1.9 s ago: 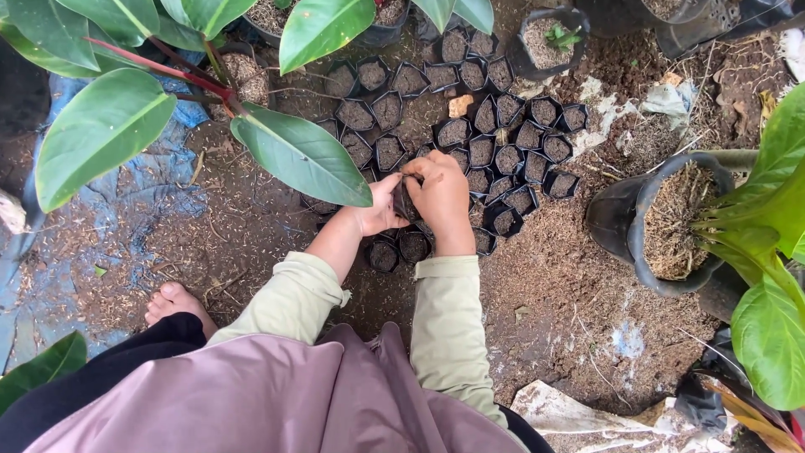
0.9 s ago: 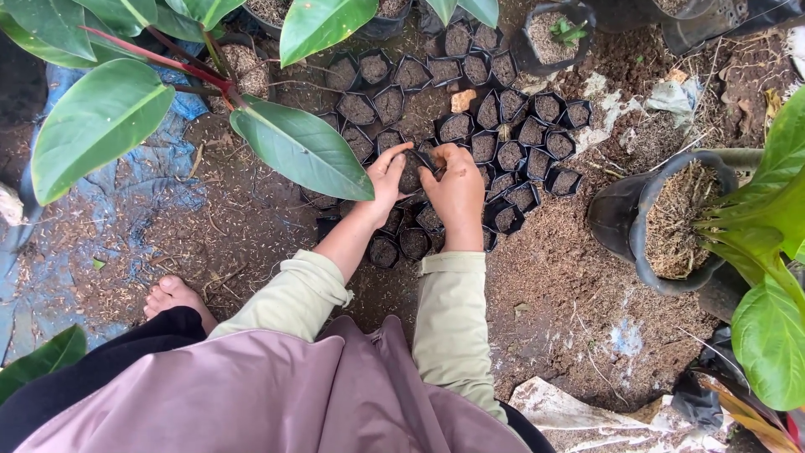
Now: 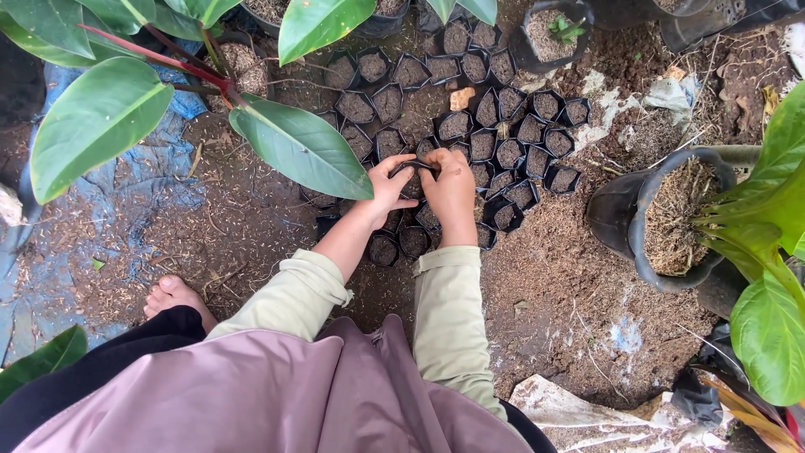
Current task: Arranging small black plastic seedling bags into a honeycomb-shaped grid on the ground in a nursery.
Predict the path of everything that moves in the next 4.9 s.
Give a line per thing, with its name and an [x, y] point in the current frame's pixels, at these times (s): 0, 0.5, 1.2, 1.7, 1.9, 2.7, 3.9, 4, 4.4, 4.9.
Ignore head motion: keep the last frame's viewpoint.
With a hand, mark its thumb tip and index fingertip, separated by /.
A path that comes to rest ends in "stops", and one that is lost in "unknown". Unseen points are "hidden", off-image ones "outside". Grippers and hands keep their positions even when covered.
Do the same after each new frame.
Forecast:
small black soil-filled seedling bag: [413, 180] [423, 175] [431, 192] [448, 194] [450, 193] [490, 282] hidden hidden hidden [506, 248]
small black soil-filled seedling bag: [499, 181] [499, 181] [499, 181] [499, 181] [499, 181] [499, 181] [499, 181] [499, 181] [505, 182] [443, 201]
left hand: [411, 167]/[414, 155] [418, 169]/[408, 155] [418, 180]/[416, 168] [441, 196]/[442, 170] [443, 196]/[440, 170] [479, 305]/[480, 270] [462, 256]/[464, 245] [460, 255]/[463, 245] [450, 249]/[453, 239] [415, 192]/[440, 207]
right hand: [422, 170]/[425, 161] [432, 172]/[435, 162] [436, 191]/[435, 165] [461, 178]/[459, 179] [452, 179]/[456, 170] [503, 281]/[494, 268] [484, 207]/[493, 199] [475, 205]/[488, 198] [500, 195]/[506, 196] [448, 227]/[451, 227]

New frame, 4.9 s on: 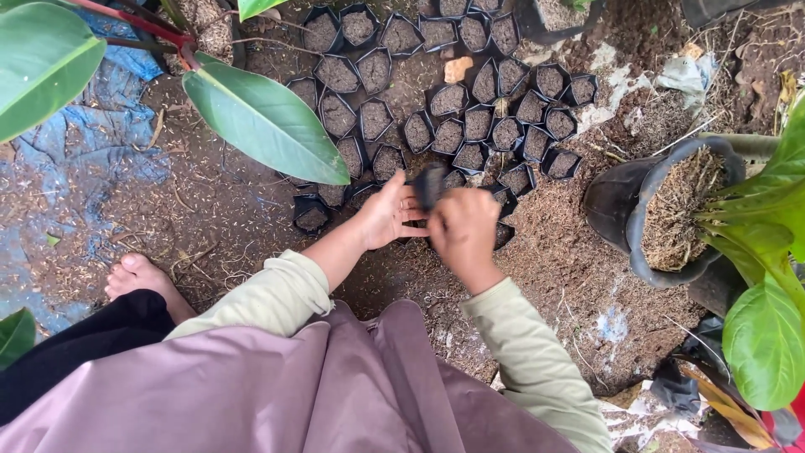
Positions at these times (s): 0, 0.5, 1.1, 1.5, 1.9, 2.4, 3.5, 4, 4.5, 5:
small black soil-filled seedling bag: [430, 186] [398, 201] [400, 213] [402, 205] [409, 210] [405, 217] [397, 215] stops
left hand: [402, 173]/[429, 190] [395, 169]/[414, 172] [403, 180]/[414, 182] [399, 175]/[407, 175] [420, 202]/[419, 174] [410, 197]/[417, 190] [395, 172]/[418, 187] [395, 173]/[418, 195] [389, 164]/[410, 182] [392, 168]/[415, 179]
right hand: [435, 213]/[439, 214] [391, 224]/[393, 212] [426, 207]/[431, 205] [423, 210]/[431, 212] [431, 212]/[435, 212] [422, 208]/[426, 209] [387, 231]/[397, 210] [392, 227]/[400, 207] [375, 249]/[386, 217] [387, 237]/[399, 208]

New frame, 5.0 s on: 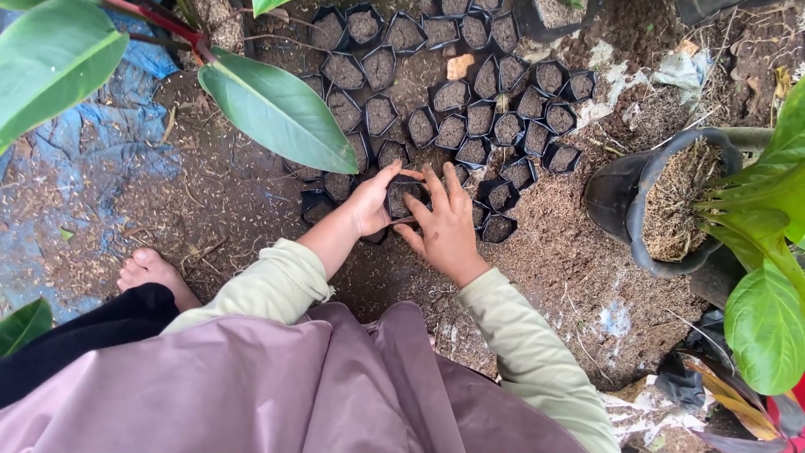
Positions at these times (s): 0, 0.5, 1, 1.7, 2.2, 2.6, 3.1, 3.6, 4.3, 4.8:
small black soil-filled seedling bag: [405, 199] [417, 192] [405, 205] [412, 190] [409, 203] [412, 228] [412, 186] [411, 194] [410, 198] [413, 200]
left hand: [397, 160]/[420, 171] [401, 178]/[419, 159] [393, 161]/[418, 184] [394, 160]/[421, 171] [390, 155]/[426, 182] [414, 186]/[427, 214] [398, 164]/[424, 164] [408, 167]/[428, 167] [407, 164]/[422, 173] [413, 168]/[417, 176]
right hand: [394, 225]/[406, 197] [437, 195]/[439, 196] [423, 194]/[426, 186] [399, 204]/[408, 205] [418, 198]/[426, 176] [415, 212]/[413, 208] [424, 202]/[437, 190] [428, 190]/[439, 176] [431, 199]/[431, 185] [418, 202]/[424, 199]

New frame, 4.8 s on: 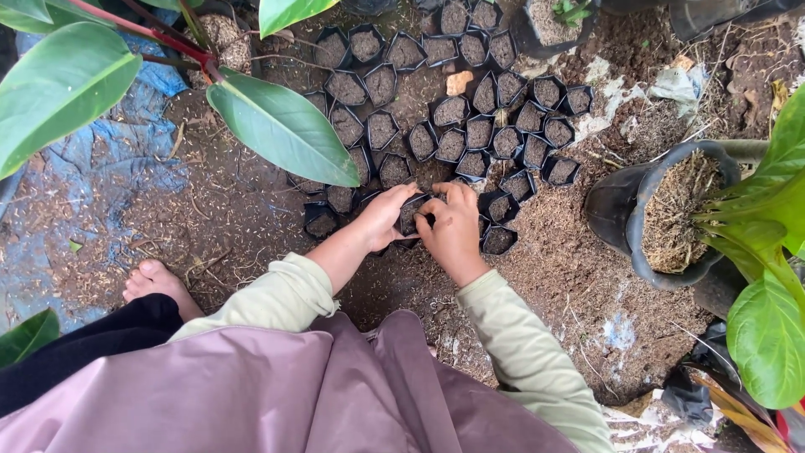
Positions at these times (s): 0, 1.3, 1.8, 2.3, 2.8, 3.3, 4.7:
left hand: [414, 183]/[418, 190] [404, 176]/[424, 204] [404, 176]/[426, 205] [405, 175]/[429, 201] [398, 175]/[429, 199] [390, 171]/[421, 181] [392, 168]/[424, 185]
right hand: [418, 216]/[424, 213] [410, 224]/[410, 218] [410, 228]/[411, 222] [400, 229]/[404, 222] [409, 222]/[413, 221] [416, 214]/[418, 209] [403, 223]/[408, 211]

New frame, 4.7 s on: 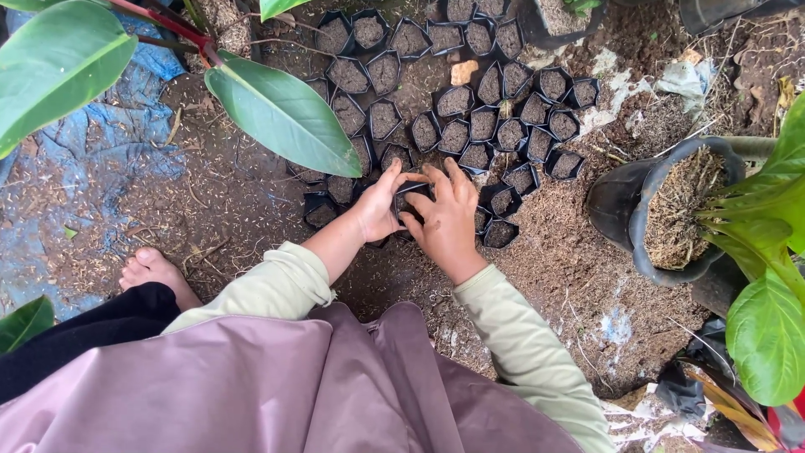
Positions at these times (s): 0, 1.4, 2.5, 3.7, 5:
small black soil-filled seedling bag: [411, 203] [407, 206] [409, 210] [418, 211] [412, 275]
left hand: [394, 158]/[427, 176] [393, 160]/[424, 181] [399, 168]/[420, 193] [411, 173]/[427, 183] [416, 258]/[414, 259]
right hand: [404, 214]/[410, 202] [404, 218]/[411, 209] [410, 212]/[412, 211] [416, 214]/[432, 197] [425, 267]/[422, 265]

